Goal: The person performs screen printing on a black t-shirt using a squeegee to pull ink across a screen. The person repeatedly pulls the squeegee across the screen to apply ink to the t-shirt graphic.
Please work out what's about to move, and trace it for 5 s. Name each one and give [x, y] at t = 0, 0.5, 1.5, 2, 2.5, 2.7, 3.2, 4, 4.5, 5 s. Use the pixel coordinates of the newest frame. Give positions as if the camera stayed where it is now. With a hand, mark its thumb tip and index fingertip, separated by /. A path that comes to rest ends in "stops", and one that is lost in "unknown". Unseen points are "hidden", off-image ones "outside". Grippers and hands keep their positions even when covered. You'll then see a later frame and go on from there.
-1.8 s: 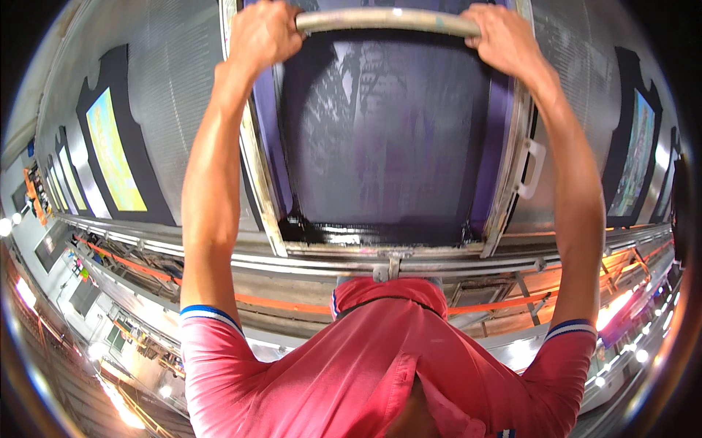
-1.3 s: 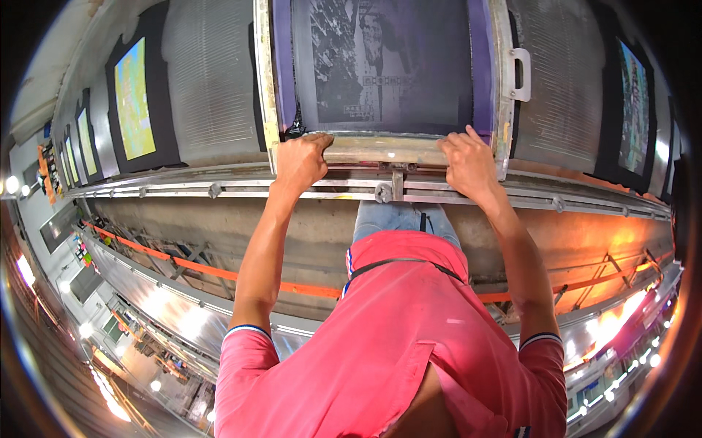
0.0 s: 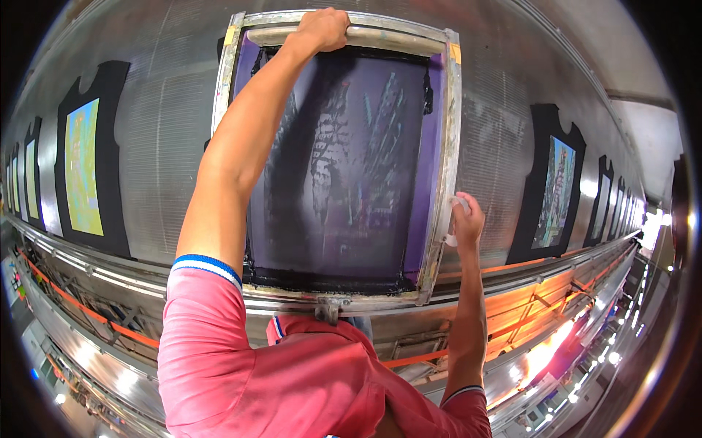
wooden squeegee: [347, 38] [327, 205] [276, 240] [344, 285] [344, 280] [341, 278] [354, 243] [403, 54] [349, 233] [323, 311]
metal-framed purple printing screen: [338, 164] [333, 163] [290, 125] [361, 142] [369, 149] [366, 154] [346, 189] stops
left hand: [336, 33]/[341, 30] [313, 207]/[328, 192] [269, 252]/[273, 244] [311, 297]/[324, 278] [317, 282]/[331, 270] [311, 282]/[325, 270] [324, 248]/[338, 236] [333, 33]/[340, 31] [274, 223]/[291, 206] [260, 298]/[272, 283]
right hand: [455, 202]/[457, 195] [456, 180]/[456, 178] [477, 145]/[478, 137] [467, 208]/[464, 200] [477, 209]/[474, 202] [473, 206]/[469, 198] [464, 209]/[468, 201] [459, 84]/[459, 75] [417, 243]/[410, 238] [380, 320]/[378, 312]

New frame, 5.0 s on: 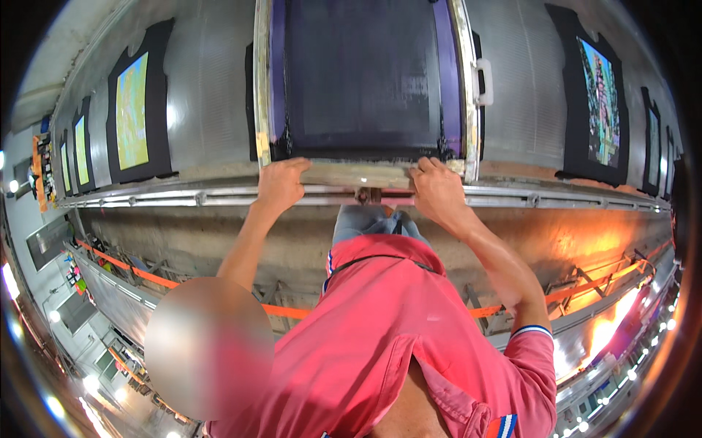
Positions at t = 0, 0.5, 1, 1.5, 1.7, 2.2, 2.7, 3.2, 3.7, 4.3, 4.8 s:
wooden squeegee: [360, 175] outside outside [357, 158] [358, 148] [359, 124] outside outside [345, 149] [316, 150] [322, 141]
metal-framed purple printing screen: [365, 66] [365, 66] [365, 66] [365, 66] [365, 66] [365, 66] [365, 66] [357, 56] [350, 53] [306, 46] [317, 25]
left hand: [301, 176]/[309, 159] outside [297, 6]/[299, 2] [297, 163]/[311, 144] [311, 156]/[310, 140] [334, 131]/[340, 124] outside outside [336, 154]/[343, 130] [310, 157]/[316, 137] [303, 148]/[313, 131]
right hand: [420, 178]/[417, 170] outside outside [420, 155]/[410, 145] [407, 153]/[406, 129] [467, 59]/[484, 52] [478, 65]/[477, 68] [482, 59]/[482, 63] [472, 41]/[476, 48] [470, 24]/[478, 33] [436, 34]/[436, 35]

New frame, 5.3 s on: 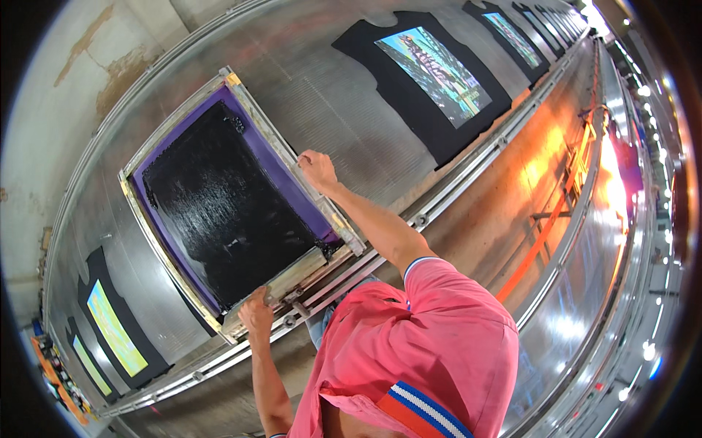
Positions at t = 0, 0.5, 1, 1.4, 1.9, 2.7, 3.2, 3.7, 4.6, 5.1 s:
wooden squeegee: [278, 288] [268, 285] [268, 300] [261, 308] [265, 322] [262, 316] [259, 298] [270, 291] [267, 272] [284, 274]
metal-framed purple printing screen: [228, 203] [223, 205] [243, 219] [236, 219] [236, 219] [236, 219] [236, 219] [236, 219] [243, 227] [248, 234]
left hand: [263, 304]/[263, 289] [257, 300]/[255, 286] [268, 308]/[260, 296] [264, 316]/[256, 305] [261, 332]/[258, 314] [264, 323]/[258, 309] [272, 301]/[261, 293] [266, 298]/[266, 288] [257, 279]/[261, 270] [276, 278]/[279, 272]
right hand: [303, 158]/[300, 160] [296, 160]/[297, 161] [296, 185]/[297, 179] [363, 170]/[363, 153] [364, 180]/[363, 164] [365, 179]/[365, 161] [353, 156]/[357, 148] [295, 175]/[300, 174] [303, 172]/[303, 167] [306, 170]/[305, 167]

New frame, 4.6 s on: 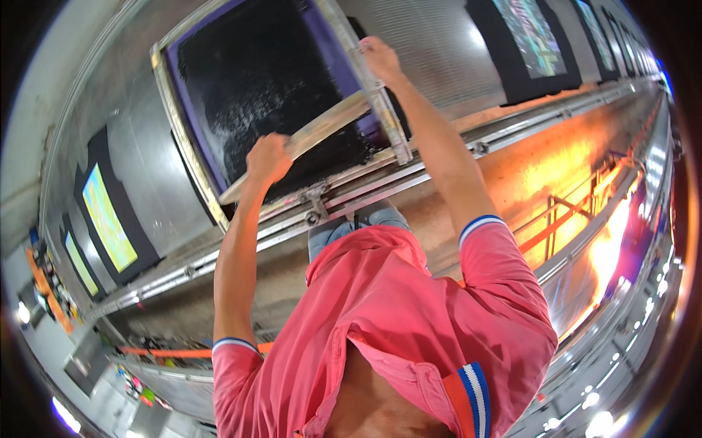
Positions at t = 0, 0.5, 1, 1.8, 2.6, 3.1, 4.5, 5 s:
wooden squeegee: [296, 145] [314, 152] [269, 160] [254, 108] [230, 27] [279, 143] hidden [281, 165]
left hand: [282, 151]/[288, 143] [304, 155]/[306, 150] [258, 164]/[266, 156] [246, 116]/[251, 106] [195, 57]/[193, 51] [235, 173]/[239, 158] [190, 62]/[190, 57] [240, 189]/[245, 174]
right hand: [363, 47]/[361, 44] [368, 45]/[364, 43] [371, 43]/[367, 39] [347, 35]/[351, 26] [274, 5]/outside [331, 116]/[322, 112] [271, 9]/[270, 3] [336, 132]/[322, 128]

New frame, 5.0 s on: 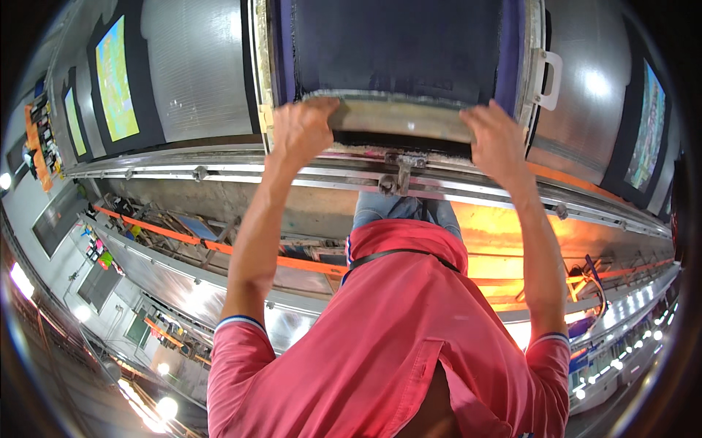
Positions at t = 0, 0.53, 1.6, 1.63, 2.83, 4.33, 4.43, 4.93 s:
wooden squeegee: [395, 118] [393, 125] outside outside [325, 139] [356, 145] [354, 142] [326, 127]
metal-framed purple printing screen: [397, 49] [397, 49] [397, 49] [407, 20] outside [363, 8] [362, 8] [352, 8]
left hand: [321, 116]/[336, 99] [374, 124]/[373, 118] outside outside [326, 152]/[327, 128] [323, 154]/[339, 137] [319, 150]/[336, 133] [307, 134]/[315, 119]
right hand: [479, 127]/[467, 111] [509, 97]/[522, 68] [553, 65]/[550, 69] [554, 65]/[550, 69] [577, 34]/[573, 39] [510, 62]/[505, 56] [506, 59]/[501, 54] [488, 49]/[481, 47]

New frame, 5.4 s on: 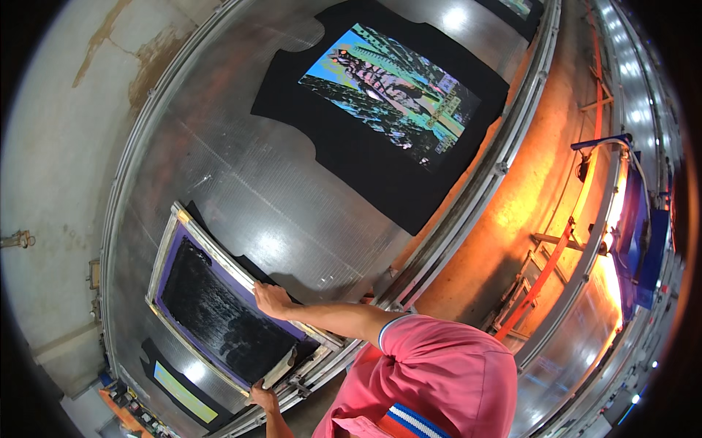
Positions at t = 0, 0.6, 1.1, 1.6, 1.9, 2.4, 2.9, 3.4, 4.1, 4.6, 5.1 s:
wooden squeegee: [272, 377] [274, 378] [272, 370] [276, 363] [283, 371] [210, 314] [175, 266] [245, 341] [236, 345] [171, 265] [227, 331]
metal-framed purple printing screen: [225, 312] [226, 312] [227, 306] [231, 300] [235, 296] [247, 305] stops
left hand: [267, 386]/[260, 380] [266, 389]/[264, 382] [269, 381]/[263, 375] [268, 375]/[268, 365] [277, 379]/[273, 369] [206, 322]/[205, 314] [170, 292]/[165, 285] [232, 361]/[230, 352] [226, 365]/[224, 358] [164, 289]/[160, 283] [214, 352]/[214, 341]
right hand: [255, 289]/[259, 288] [255, 291]/[260, 290] [256, 284]/[259, 280] [263, 271]/[265, 268] [264, 267]/[266, 265] [227, 290]/[223, 282] [187, 241]/[184, 235] [263, 316]/[258, 316] [254, 324]/[251, 320] [181, 240]/[178, 232] [244, 307]/[237, 306]

